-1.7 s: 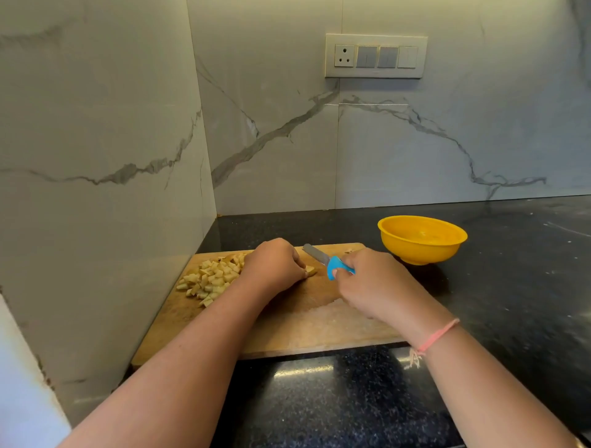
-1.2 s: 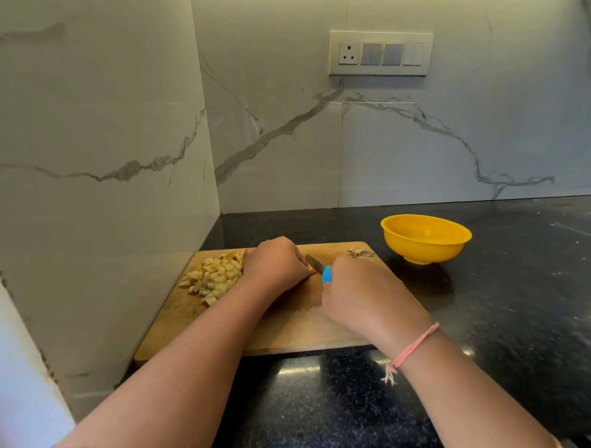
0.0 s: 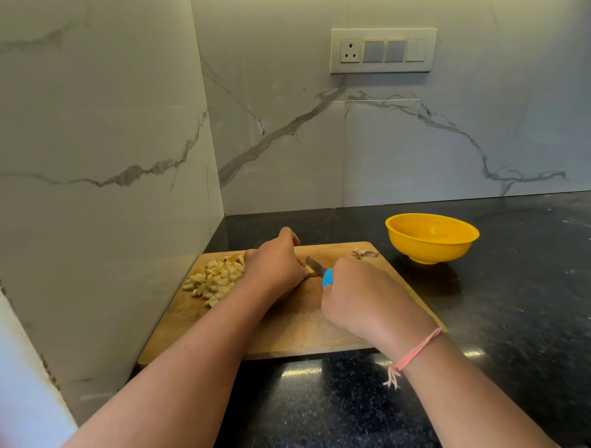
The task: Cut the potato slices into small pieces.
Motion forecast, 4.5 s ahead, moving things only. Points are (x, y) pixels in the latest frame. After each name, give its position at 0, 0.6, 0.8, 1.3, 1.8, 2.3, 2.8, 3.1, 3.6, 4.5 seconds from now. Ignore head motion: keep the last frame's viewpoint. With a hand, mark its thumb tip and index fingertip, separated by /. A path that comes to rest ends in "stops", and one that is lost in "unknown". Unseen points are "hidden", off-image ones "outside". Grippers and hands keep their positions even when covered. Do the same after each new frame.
knife with blue handle: (329, 278) (342, 283) (328, 283) (341, 295) (356, 236) (356, 227) (358, 222) (359, 221) (357, 223) (353, 262)
thick oval potato slice stack: (356, 272) (356, 272) (356, 272) (356, 272) (356, 272) (356, 272) (356, 272) (356, 272) (356, 274) (323, 265)
left hand: (306, 266)/(299, 240) (302, 267)/(296, 240) (301, 267)/(295, 239) (297, 267)/(295, 239) (315, 271)/(331, 260) (304, 266)/(292, 262) (328, 269)/(323, 268) (295, 253)/(298, 247) (368, 276)/(347, 262) (332, 267)/(315, 235)
right hand: (324, 282)/(327, 277) (333, 288)/(338, 274) (322, 289)/(327, 282) (333, 300)/(332, 286) (361, 236)/(355, 230) (355, 222)/(359, 220) (359, 218)/(360, 220) (360, 216)/(362, 219) (358, 219)/(359, 222) (354, 260)/(350, 248)

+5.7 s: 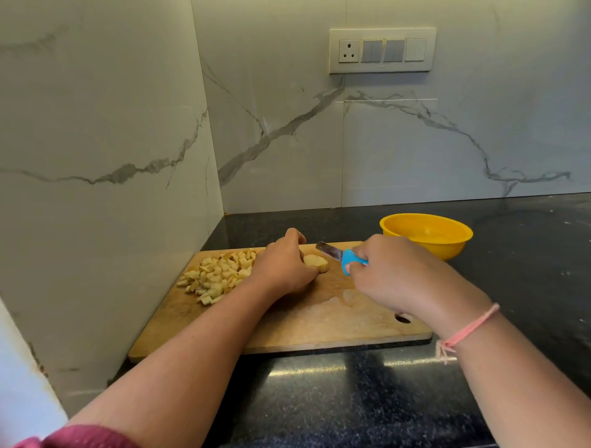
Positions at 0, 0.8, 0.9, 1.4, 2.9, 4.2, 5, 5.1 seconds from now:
knife with blue handle: (350, 260) (354, 283) (361, 288) (339, 266) (356, 237) (341, 240) (335, 237) (332, 236)
left hand: (320, 264)/(305, 237) (315, 265)/(305, 238) (315, 265)/(305, 239) (310, 265)/(302, 238) (305, 264)/(306, 242) (320, 264)/(305, 251) (311, 265)/(308, 246) (311, 264)/(307, 246)
right hand: (347, 259)/(348, 248) (350, 288)/(349, 273) (355, 293)/(353, 274) (335, 263)/(336, 252) (349, 231)/(356, 248) (334, 231)/(334, 248) (327, 230)/(329, 240) (326, 230)/(328, 237)

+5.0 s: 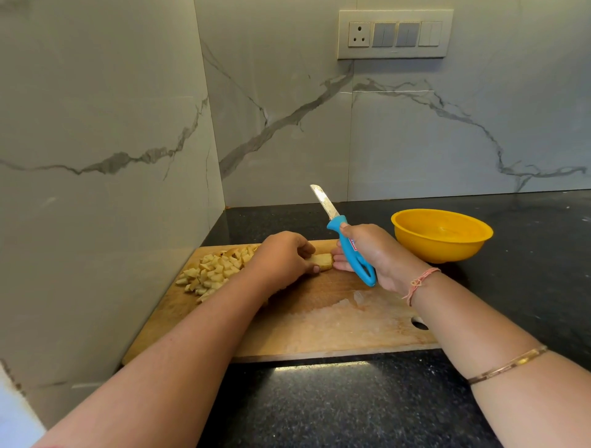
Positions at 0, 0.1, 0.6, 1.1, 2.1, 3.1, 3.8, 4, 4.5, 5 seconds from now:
knife with blue handle: (344, 234) (341, 233) (350, 252) (341, 264) (363, 277) (362, 297) (328, 275) (339, 291) (333, 276) (325, 278)
left hand: (318, 264)/(315, 244) (319, 263)/(314, 244) (321, 262)/(312, 245) (322, 261)/(313, 247) (322, 261)/(312, 250) (315, 260)/(309, 246) (312, 259)/(307, 240) (311, 259)/(306, 240) (304, 259)/(299, 230) (303, 259)/(294, 227)
right hand: (336, 227)/(337, 237) (335, 227)/(336, 234) (346, 254)/(347, 246) (340, 273)/(340, 262) (356, 285)/(354, 269) (352, 304)/(348, 280) (323, 286)/(326, 278) (331, 306)/(333, 292) (328, 280)/(327, 273) (322, 289)/(321, 278)

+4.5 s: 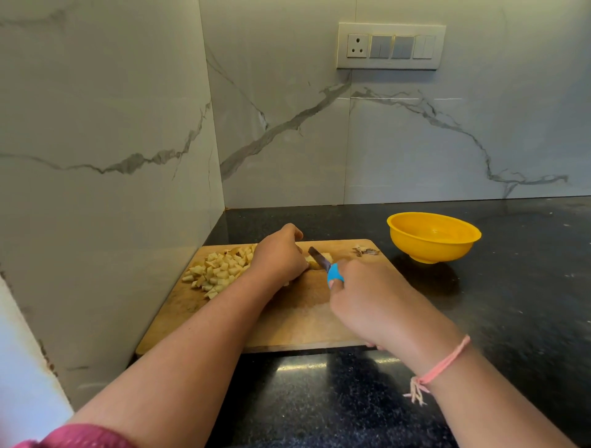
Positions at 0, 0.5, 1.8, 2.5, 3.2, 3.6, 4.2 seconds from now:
knife with blue handle: (334, 272) (327, 275) (351, 224) (347, 225) (350, 222) (350, 223) (374, 205)
thick oval potato slice stack: (318, 261) (320, 259) (323, 260) (323, 260) (302, 274) hidden hidden
left hand: (304, 258)/(300, 230) (303, 258)/(295, 228) (312, 261)/(319, 251) (319, 262)/(317, 253) (313, 257)/(320, 248) (319, 251)/(315, 245) (320, 255)/(330, 248)
right hand: (330, 276)/(328, 270) (324, 284)/(322, 275) (349, 223)/(350, 215) (345, 226)/(345, 219) (347, 222)/(349, 216) (348, 222)/(349, 216) (372, 202)/(369, 199)

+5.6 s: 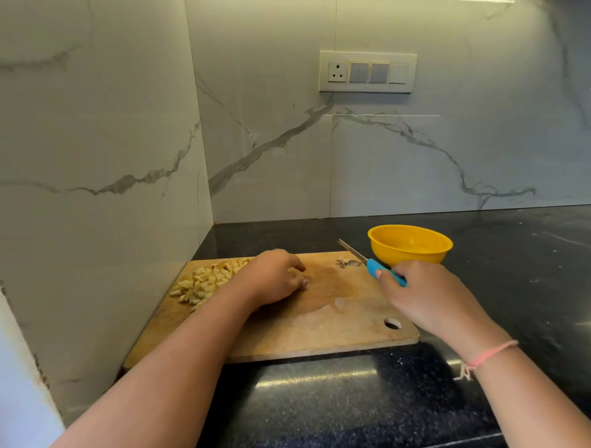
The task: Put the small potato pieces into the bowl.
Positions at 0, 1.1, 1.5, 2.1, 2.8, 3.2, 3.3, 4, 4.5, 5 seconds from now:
knife with blue handle: (377, 269) (395, 296) stops
pile of diced potato: (212, 282) (212, 282) (212, 282) (242, 288) (248, 289) (253, 290) (256, 291) (277, 280) (270, 269) (277, 295)
left hand: (307, 277)/(306, 265) (288, 262)/(297, 263) (227, 234)/(226, 247) (226, 249)/(234, 264) (223, 245)/(228, 258) (235, 237)/(257, 251) (241, 234)/(262, 246) (171, 245)/(196, 249) (204, 251)/(216, 264) (212, 275)/(212, 260)
right hand: (377, 265)/(397, 294) (380, 256)/(392, 281) (315, 254)/(298, 259) (260, 264)/(256, 267) (252, 251)/(248, 247) (261, 258)/(263, 268) (267, 258)/(272, 267) (194, 305)/(194, 295) (231, 293)/(241, 304) (229, 268)/(229, 261)

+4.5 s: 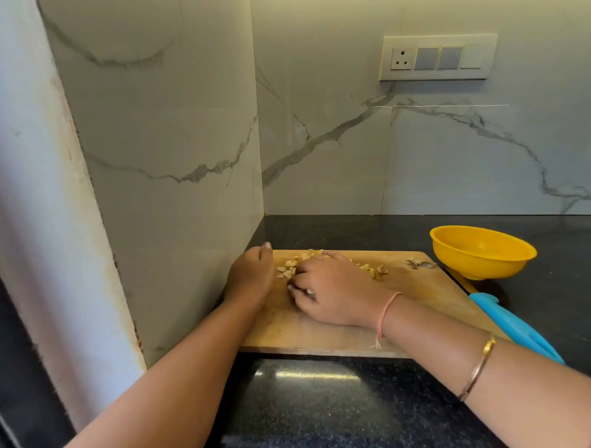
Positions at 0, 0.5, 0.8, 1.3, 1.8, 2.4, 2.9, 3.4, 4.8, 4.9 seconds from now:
wooden cutting board: (340, 300) (340, 300) (340, 300) (340, 300) (340, 300) (340, 300) (346, 296) (332, 255) (328, 250) (328, 250)
pile of diced potato: (328, 263) (331, 289) (329, 291) (335, 284) (327, 281) (323, 242) stops
left hand: (261, 240)/(271, 254) (267, 264)/(266, 249) (258, 264)/(260, 253) (287, 234)/(285, 239) (301, 229)/(314, 246) (281, 253)/(273, 236) (295, 315)/(258, 300) (301, 261)/(279, 252) (410, 238)/(403, 230) (437, 238)/(420, 234)
right hand: (288, 284)/(296, 295) (284, 259)/(283, 252) (290, 272)/(283, 270) (356, 244)/(338, 250) (341, 238)/(325, 247) (373, 257)/(360, 244) (384, 314)/(395, 294) (364, 264)/(376, 252) (514, 228)/(522, 226) (522, 237)/(535, 232)

